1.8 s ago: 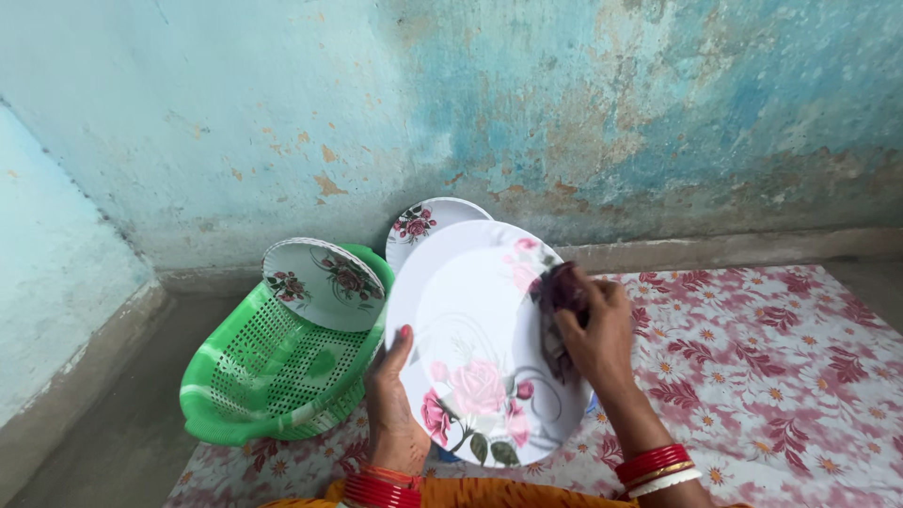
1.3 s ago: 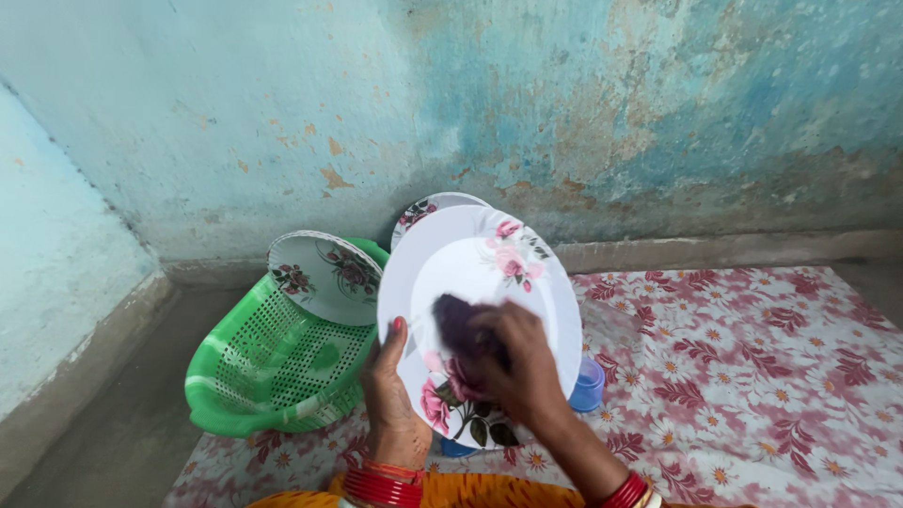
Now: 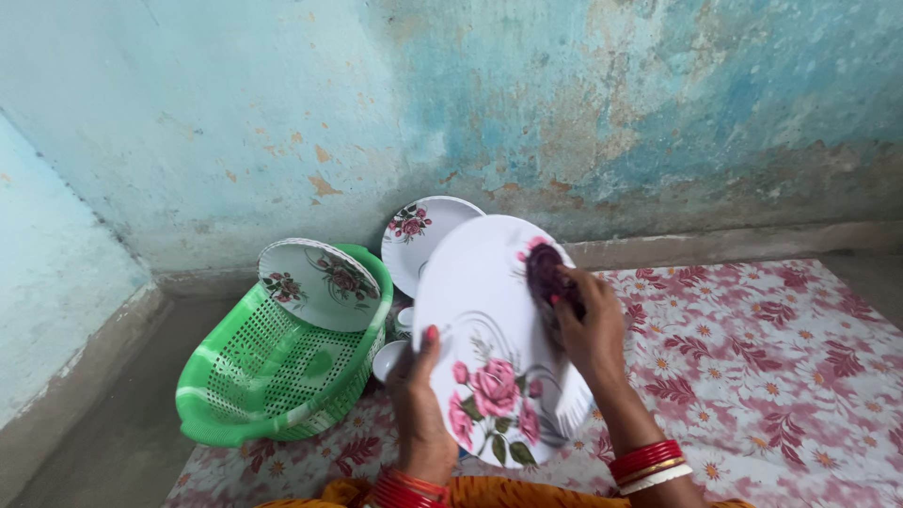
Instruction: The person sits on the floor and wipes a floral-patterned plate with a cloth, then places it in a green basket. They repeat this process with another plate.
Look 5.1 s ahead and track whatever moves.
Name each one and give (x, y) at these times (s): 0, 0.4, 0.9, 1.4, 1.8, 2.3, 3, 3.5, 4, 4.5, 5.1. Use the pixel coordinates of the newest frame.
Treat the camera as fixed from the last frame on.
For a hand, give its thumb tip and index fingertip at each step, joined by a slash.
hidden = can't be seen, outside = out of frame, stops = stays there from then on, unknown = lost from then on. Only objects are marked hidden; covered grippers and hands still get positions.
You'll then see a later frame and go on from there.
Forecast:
white plate with pink roses: (502, 340) (414, 310) (488, 338) (515, 345) (541, 360) (447, 313) (480, 327) (527, 358) (541, 360) (539, 358) (534, 399)
dark maroon cloth: (552, 285) (434, 345) (519, 291) (470, 310) (586, 266) (459, 324) (483, 302) (570, 281) (522, 287) (614, 292) (519, 309)
left hand: (431, 332)/(438, 324) (331, 322)/(344, 308) (412, 331)/(420, 320) (442, 338)/(451, 324) (483, 349)/(495, 341) (374, 325)/(379, 309) (411, 330)/(413, 312) (464, 347)/(468, 330) (477, 349)/(488, 344) (475, 347)/(490, 337) (482, 357)/(487, 351)
right hand: (559, 302)/(564, 269) (453, 370)/(450, 331) (527, 315)/(529, 276) (488, 341)/(484, 296) (592, 283)/(604, 246) (476, 352)/(475, 307) (494, 333)/(498, 289) (572, 291)/(584, 256) (531, 310)/(540, 268) (621, 280)/(639, 264) (522, 331)/(521, 275)

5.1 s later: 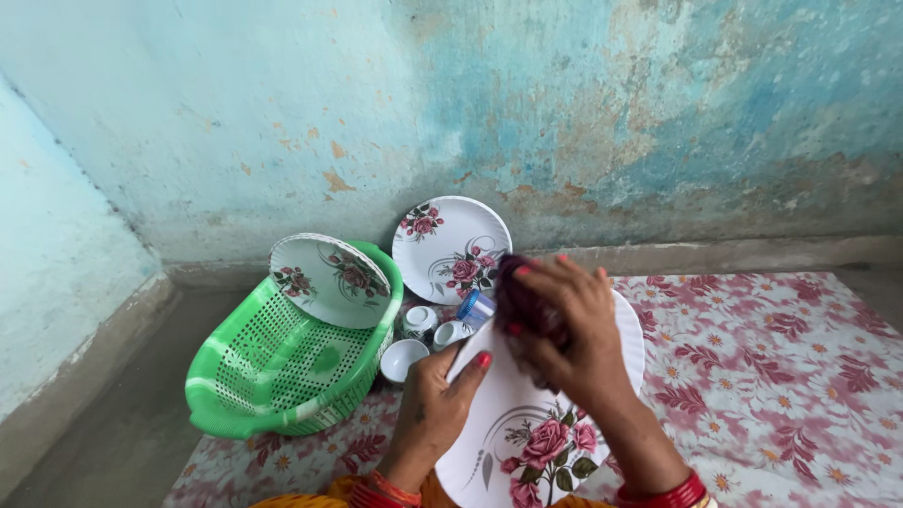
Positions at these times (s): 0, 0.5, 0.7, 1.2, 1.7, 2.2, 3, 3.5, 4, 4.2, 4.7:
white plate with pink roses: (539, 399) (512, 357) (522, 383) (502, 336) (538, 406) (516, 350) (425, 305) (524, 358) (413, 314) (460, 323) (453, 322)
dark maroon cloth: (526, 309) (601, 295) (558, 289) (582, 318) (558, 302) (588, 291) (420, 349) (509, 271) (429, 346) (422, 338) (445, 319)
left hand: (488, 356)/(493, 350) (450, 337)/(463, 328) (477, 349)/(488, 339) (441, 329)/(456, 325) (485, 357)/(492, 347) (437, 328)/(449, 319) (336, 315)/(364, 300) (449, 334)/(466, 322) (331, 328)/(358, 310) (386, 331)/(405, 316) (380, 327)/(392, 309)
right hand: (529, 332)/(529, 275) (599, 289)/(615, 259) (548, 302)/(573, 251) (594, 297)/(600, 279) (554, 318)/(560, 265) (594, 284)/(619, 248) (427, 399)/(417, 349) (520, 313)/(517, 273) (441, 384)/(432, 334) (441, 380)/(430, 334) (460, 363)/(452, 314)

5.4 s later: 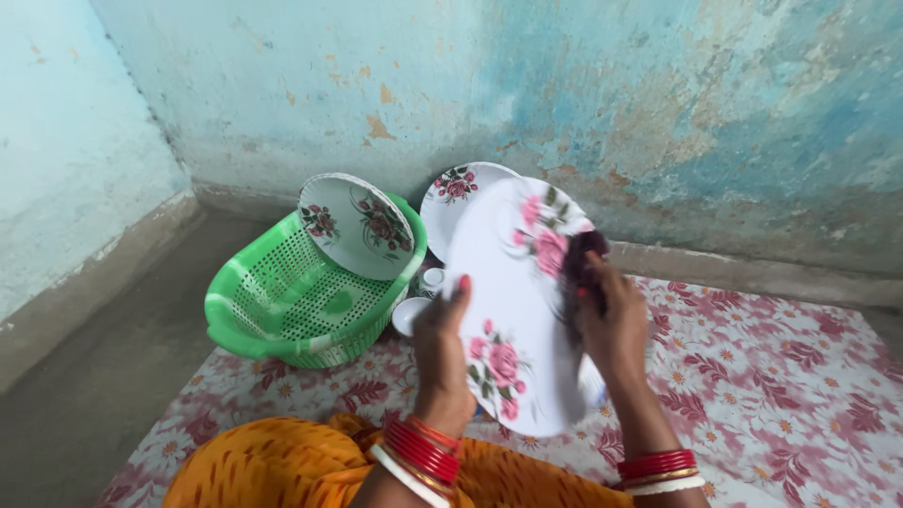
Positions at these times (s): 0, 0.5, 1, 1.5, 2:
white plate with pink roses: (529, 305) (477, 271) (519, 297) (552, 330) (500, 303)
dark maroon cloth: (584, 267) (453, 309) (542, 268) (537, 266) (505, 312)
left hand: (467, 279)/(480, 278) (416, 268)/(430, 261) (458, 279)/(468, 273) (497, 299)/(510, 293) (426, 282)/(428, 271)
right hand: (586, 292)/(591, 257) (464, 358)/(462, 308) (542, 299)/(545, 258) (539, 306)/(545, 260) (516, 354)/(511, 302)

